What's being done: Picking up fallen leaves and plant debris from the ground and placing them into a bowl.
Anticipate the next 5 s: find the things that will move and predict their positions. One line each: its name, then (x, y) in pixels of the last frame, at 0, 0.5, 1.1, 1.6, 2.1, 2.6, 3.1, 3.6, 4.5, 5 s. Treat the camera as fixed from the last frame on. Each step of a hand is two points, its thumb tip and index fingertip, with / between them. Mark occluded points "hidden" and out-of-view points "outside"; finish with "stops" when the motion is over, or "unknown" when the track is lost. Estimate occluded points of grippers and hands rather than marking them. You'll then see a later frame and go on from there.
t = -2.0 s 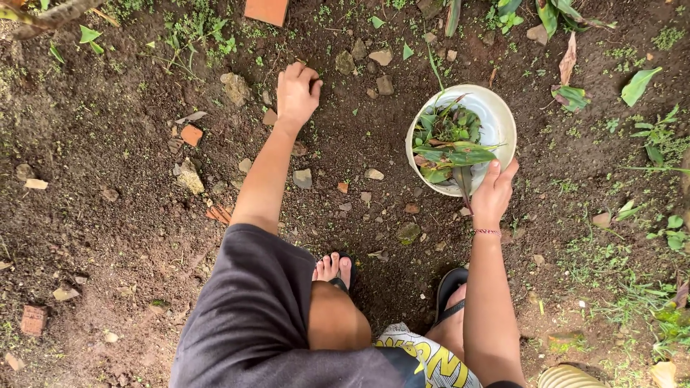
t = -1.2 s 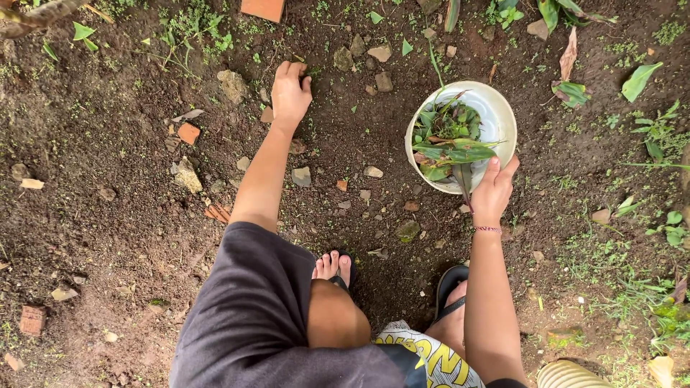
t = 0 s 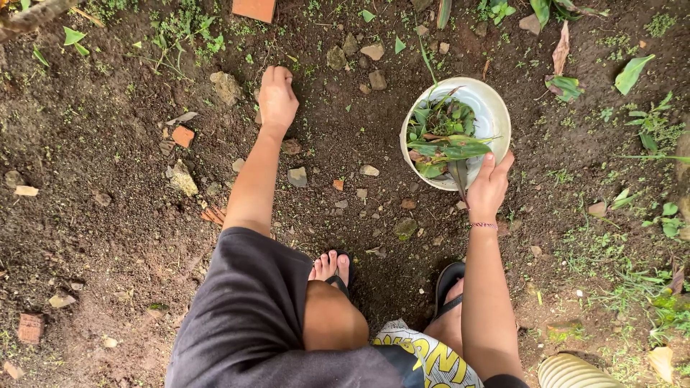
white bowl: (455, 134) (456, 134) (455, 135) (457, 135) (458, 139) (450, 141) (430, 144) (435, 141) (353, 123) (353, 136)
left hand: (282, 85)/(290, 78) (290, 92)/(292, 89) (293, 91)/(292, 91) (422, 114)/(428, 115) (434, 142)/(428, 142) (438, 139)/(432, 137) (425, 141)/(443, 118) (404, 129)/(409, 104) (307, 121)/(298, 115) (308, 139)/(306, 133)
right hand: (493, 155)/(504, 149) (495, 155)/(504, 148) (497, 157)/(502, 149) (494, 158)/(501, 152) (490, 160)/(497, 156) (487, 165)/(495, 163) (467, 163)/(491, 144) (475, 149)/(490, 133) (444, 110)/(435, 113) (492, 44)/(500, 29)

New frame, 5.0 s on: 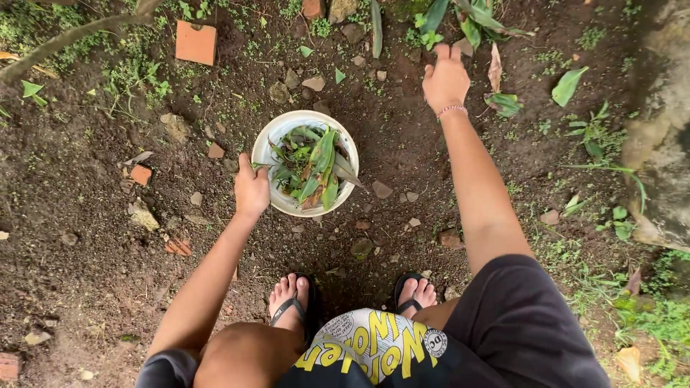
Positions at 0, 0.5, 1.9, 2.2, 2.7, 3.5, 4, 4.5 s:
right hand: (432, 66)/(437, 53) (433, 47)/(439, 46) (397, 104)/(388, 99) (417, 95)/(398, 70) (411, 61)/(407, 36) (434, 61)/(431, 51) (430, 71)/(424, 81) (383, 120)/(379, 115)

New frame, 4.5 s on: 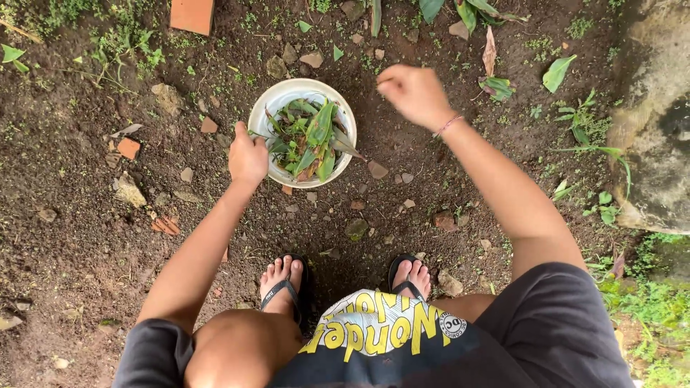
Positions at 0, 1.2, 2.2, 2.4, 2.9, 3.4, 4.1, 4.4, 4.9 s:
right hand: (378, 86)/(375, 82) (429, 106)/(420, 105) (387, 100)/(386, 92) (393, 94)/(386, 97) (322, 126)/(326, 129) (386, 88)/(386, 78) (388, 55)/(380, 55) (369, 74)/(368, 59) (377, 51)/(372, 53)

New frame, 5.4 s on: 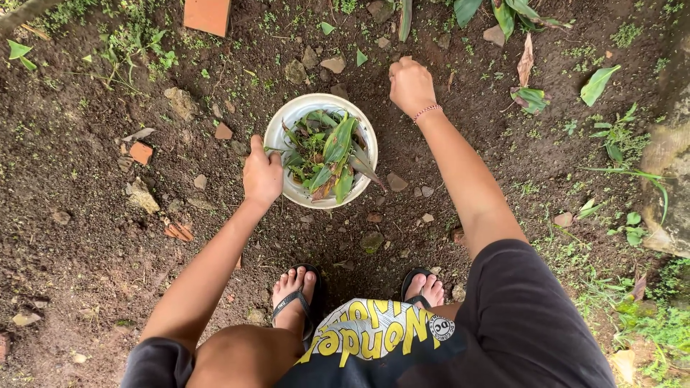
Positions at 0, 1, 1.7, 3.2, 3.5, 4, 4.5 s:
white bowl: (321, 151) (322, 150) (311, 156) (335, 145) (323, 134) (323, 134) (317, 137)
left hand: (272, 156)/(268, 147) (282, 162)/(270, 147) (258, 159)/(260, 159) (289, 137)/(288, 120) (274, 132)/(275, 118) (271, 135)/(266, 116) (268, 135)/(264, 119)
right hand: (400, 79)/(394, 81) (351, 160)/(347, 159) (404, 126)/(399, 136) (349, 173)/(343, 170) (388, 56)/(398, 48) (384, 24)/(404, 7) (398, 2)/(400, 20)

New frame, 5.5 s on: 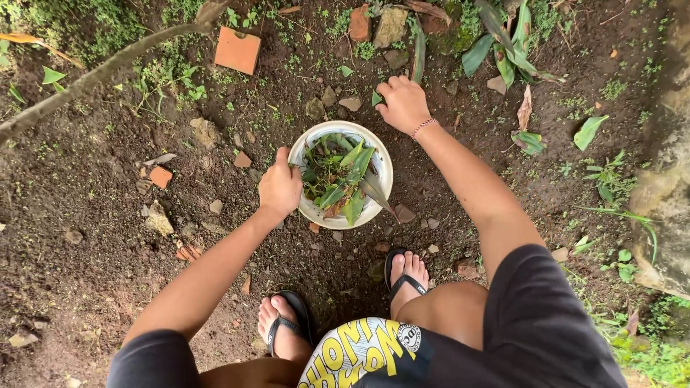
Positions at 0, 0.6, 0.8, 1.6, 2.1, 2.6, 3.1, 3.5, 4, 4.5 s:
right hand: (378, 108)/(380, 93) (399, 73)/(391, 72) (375, 79)/(381, 62) (373, 61)/(371, 48) (377, 54)/(373, 54) (348, 154)/(341, 149) (351, 79)/(344, 62) (351, 71)/(349, 71) (344, 77)/(345, 78) (346, 109)/(347, 110)

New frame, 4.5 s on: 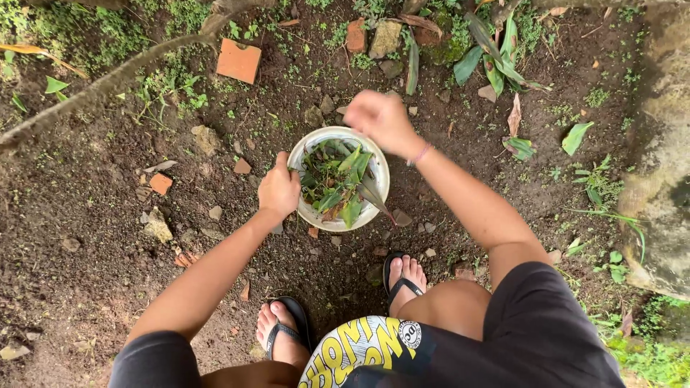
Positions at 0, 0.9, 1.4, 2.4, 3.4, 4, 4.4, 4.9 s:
right hand: (344, 115)/(345, 116) (382, 80)/(382, 90) (350, 140)/(341, 142) (344, 167)/(351, 170) (421, 58)/(418, 55) (390, 83)/(390, 98) (368, 88)/(365, 106) (433, 61)/(432, 37)

